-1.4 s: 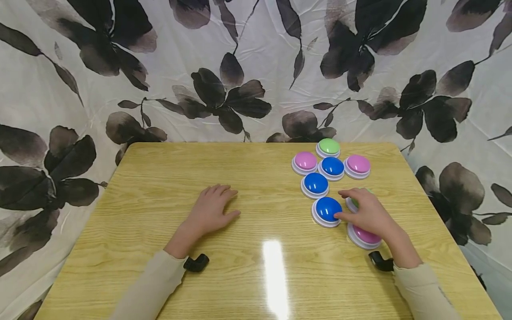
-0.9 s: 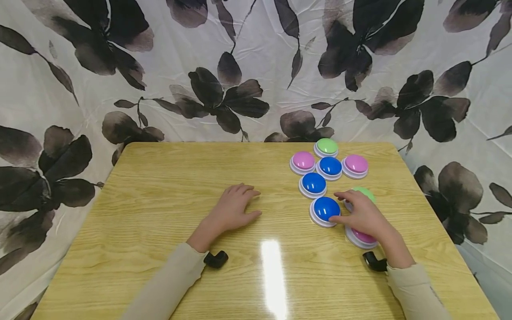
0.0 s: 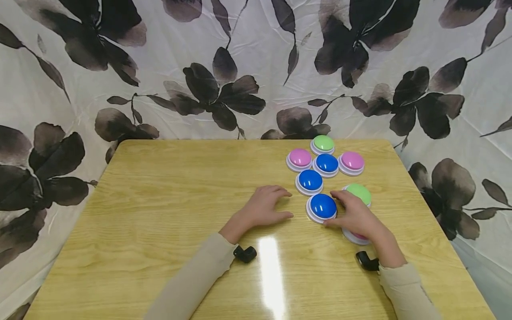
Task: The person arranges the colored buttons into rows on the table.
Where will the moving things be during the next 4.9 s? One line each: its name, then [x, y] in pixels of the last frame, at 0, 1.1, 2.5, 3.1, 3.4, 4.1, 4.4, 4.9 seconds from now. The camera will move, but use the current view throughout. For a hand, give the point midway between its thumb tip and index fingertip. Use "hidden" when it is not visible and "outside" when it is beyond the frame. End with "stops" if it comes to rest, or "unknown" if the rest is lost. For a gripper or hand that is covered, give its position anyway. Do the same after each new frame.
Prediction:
blue button with white base: [322, 207] [321, 208] [302, 201] [280, 192] [275, 188] [269, 182] [267, 179] [266, 176]
left hand: [284, 205] [303, 208] [288, 201] [267, 193] [262, 189] [257, 183] [255, 180] [254, 177]
right hand: [317, 207] [315, 209] [296, 202] [274, 192] [270, 188] [264, 181] [262, 179] [261, 176]

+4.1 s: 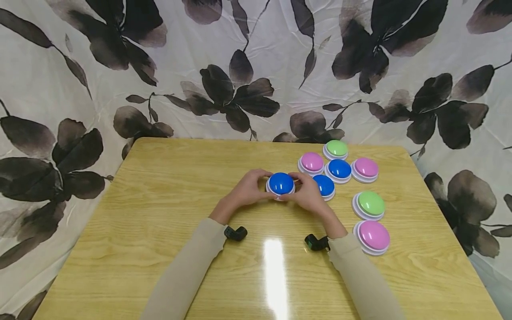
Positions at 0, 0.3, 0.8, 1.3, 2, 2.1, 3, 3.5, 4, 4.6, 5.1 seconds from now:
left hand: [268, 185] [266, 182] [265, 179] [266, 177] [266, 177] [266, 177] [265, 175] [271, 169] [286, 173] [304, 180] [306, 180]
right hand: [276, 184] [274, 182] [272, 178] [273, 176] [273, 176] [273, 176] [274, 174] [293, 165] [308, 169] [315, 176] [317, 180]

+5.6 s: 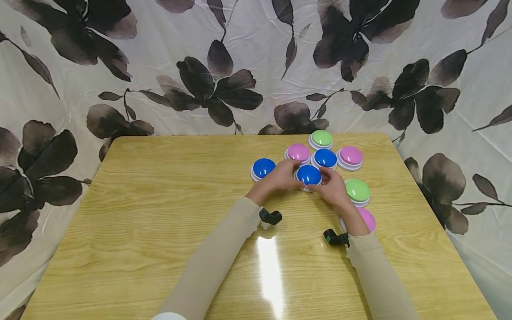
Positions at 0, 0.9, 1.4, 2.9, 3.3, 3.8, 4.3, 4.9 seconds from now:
blue button with white base: [308, 177] [308, 177] [308, 178] [280, 175] [265, 171] [247, 166] [236, 166] [231, 168]
left hand: [296, 173] [299, 176] [299, 177] [270, 175] [255, 171] [236, 166] [225, 165] [221, 167]
right hand: [306, 175] [305, 178] [305, 178] [279, 174] [264, 173] [246, 166] [234, 165] [229, 167]

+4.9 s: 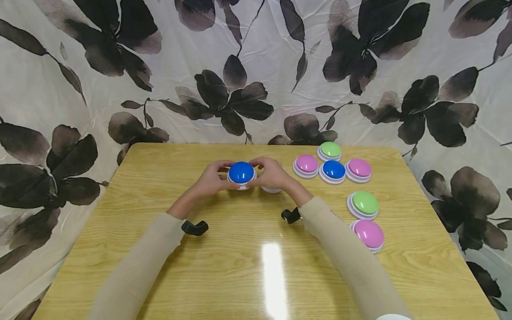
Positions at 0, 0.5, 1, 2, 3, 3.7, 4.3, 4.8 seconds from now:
left hand: [231, 173] [230, 174] [231, 176] [234, 178] [233, 177] [233, 178] [230, 175] [225, 165]
right hand: [240, 174] [237, 174] [238, 175] [241, 177] [241, 176] [241, 176] [255, 161] [288, 157]

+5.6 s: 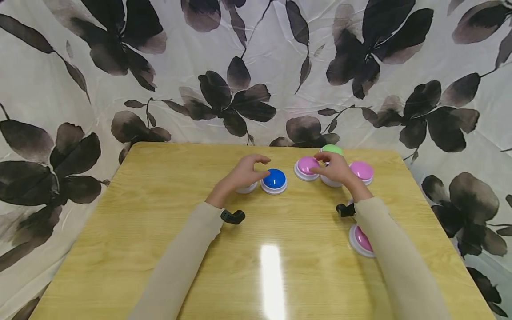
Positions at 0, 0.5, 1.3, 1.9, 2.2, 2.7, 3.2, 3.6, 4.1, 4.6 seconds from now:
pink button with white base: [307, 167] [307, 167] [307, 167] [308, 166] [308, 166] [307, 166] [305, 165] [297, 160] [278, 158] [253, 159]
left hand: [263, 166] [278, 162] [289, 163] [291, 166] [293, 167] [292, 166] [291, 163] [282, 161] [263, 158] [239, 160]
right hand: [304, 163] [304, 163] [305, 166] [304, 167] [304, 167] [303, 168] [301, 165] [293, 162] [275, 160] [250, 161]

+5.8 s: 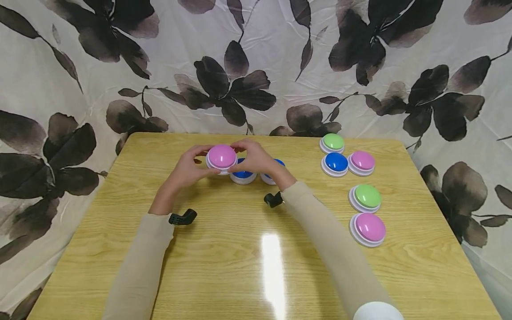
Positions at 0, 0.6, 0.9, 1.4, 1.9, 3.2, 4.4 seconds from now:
pink button with white base: [222, 158] [212, 160] [211, 161] [212, 165] [212, 167] stops
left hand: [211, 158] [204, 162] [202, 163] [204, 166] stops
right hand: [221, 159] [212, 161] [210, 163] [210, 166] [211, 167] [213, 166] [221, 154]

